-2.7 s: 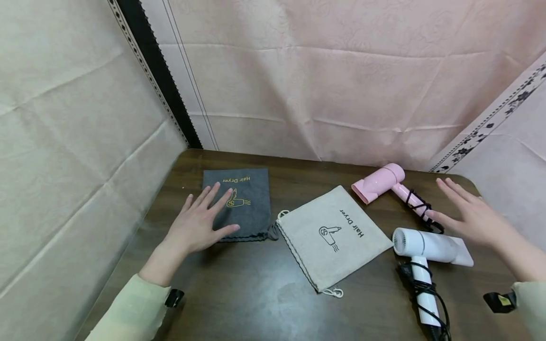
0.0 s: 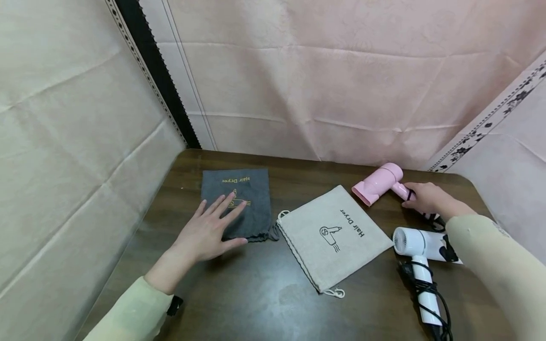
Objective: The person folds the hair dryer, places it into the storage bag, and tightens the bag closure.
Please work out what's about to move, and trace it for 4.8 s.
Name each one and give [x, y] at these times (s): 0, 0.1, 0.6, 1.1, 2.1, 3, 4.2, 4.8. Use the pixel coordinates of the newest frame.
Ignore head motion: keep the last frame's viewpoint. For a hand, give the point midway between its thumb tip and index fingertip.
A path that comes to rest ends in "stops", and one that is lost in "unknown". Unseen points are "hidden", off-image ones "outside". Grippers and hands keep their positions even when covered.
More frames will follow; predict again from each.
pink folding hair dryer with black cord: [388, 187] [387, 187] [387, 188] [383, 185] [319, 227] [291, 255] [297, 257] [297, 256]
right hand: [404, 195] [404, 195] [406, 194] [398, 190] [337, 216] [301, 232] [328, 224] [326, 226]

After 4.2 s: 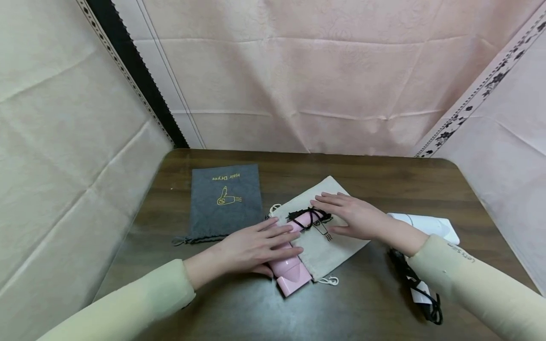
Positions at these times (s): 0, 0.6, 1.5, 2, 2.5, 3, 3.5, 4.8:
pink folding hair dryer with black cord: [289, 250] [289, 250] [294, 248] [293, 237] [290, 232] [291, 227] [293, 224] [295, 215]
left hand: [286, 264] [287, 266] [293, 268] [292, 258] [289, 254] [290, 245] [293, 243] [295, 230]
right hand: [319, 216] [318, 218] [311, 210] [304, 202] [298, 196] [301, 193] [304, 191] [300, 193]

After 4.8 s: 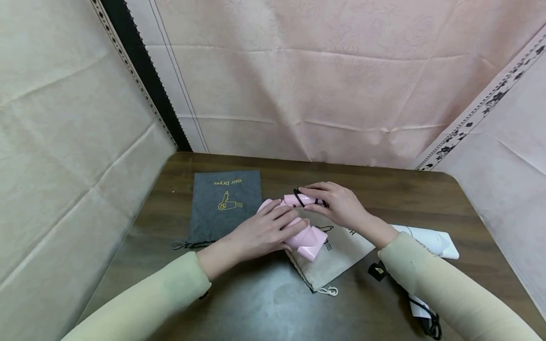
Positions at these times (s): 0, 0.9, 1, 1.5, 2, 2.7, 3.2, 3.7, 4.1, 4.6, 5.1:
pink folding hair dryer with black cord: [297, 222] [296, 226] [296, 226] [300, 225] [300, 228] [304, 224] [304, 226] [304, 232] [307, 235] [307, 239] [301, 237]
left hand: [297, 237] [290, 243] [291, 243] [297, 240] [298, 238] [307, 234] [306, 235] [304, 242] [305, 244] [306, 247] [291, 241]
right hand: [302, 200] [303, 206] [304, 206] [309, 210] [305, 211] [309, 206] [319, 206] [324, 213] [326, 220] [323, 228] [318, 234]

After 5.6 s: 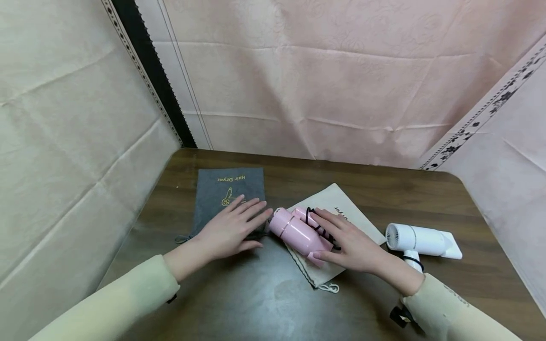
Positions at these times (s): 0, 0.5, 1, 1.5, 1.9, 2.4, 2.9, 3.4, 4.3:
left hand: [265, 228] [238, 227] [227, 234] [225, 235] [224, 232] [227, 214] [230, 200] [233, 199] [235, 203]
right hand: [311, 235] [312, 239] [318, 242] [321, 247] [322, 249] [318, 245] [306, 238] [298, 237] [295, 233]

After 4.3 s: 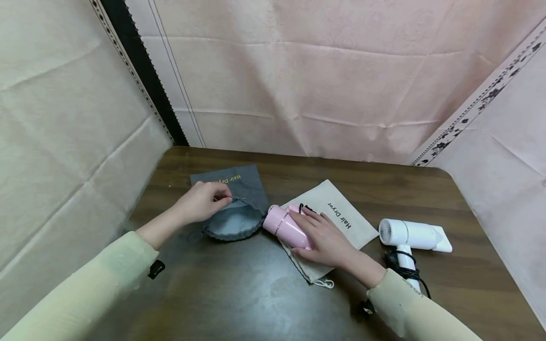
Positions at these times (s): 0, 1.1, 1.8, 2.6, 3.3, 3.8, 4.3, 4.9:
pink folding hair dryer with black cord: [295, 229] [301, 226] [299, 229] [275, 238] [272, 224] [270, 220] [269, 218] [266, 218]
left hand: [229, 202] [228, 201] [232, 197] [244, 205] [247, 210] [245, 207] [247, 205] [253, 203]
right hand: [290, 231] [299, 228] [299, 233] [272, 242] [268, 231] [266, 226] [266, 223] [261, 224]

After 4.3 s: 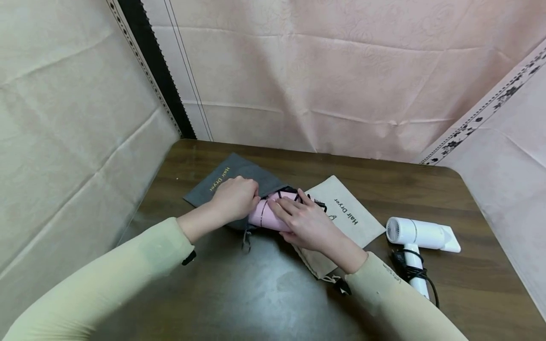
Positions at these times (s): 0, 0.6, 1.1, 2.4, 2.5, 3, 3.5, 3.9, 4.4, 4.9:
pink folding hair dryer with black cord: [276, 213] [273, 213] [273, 214] [274, 216] [274, 215] [270, 214] [268, 215] [268, 217] stops
right hand: [274, 218] [268, 219] [267, 222] [278, 220] [278, 220] [272, 214] [267, 219] [294, 206] [287, 206] [289, 214]

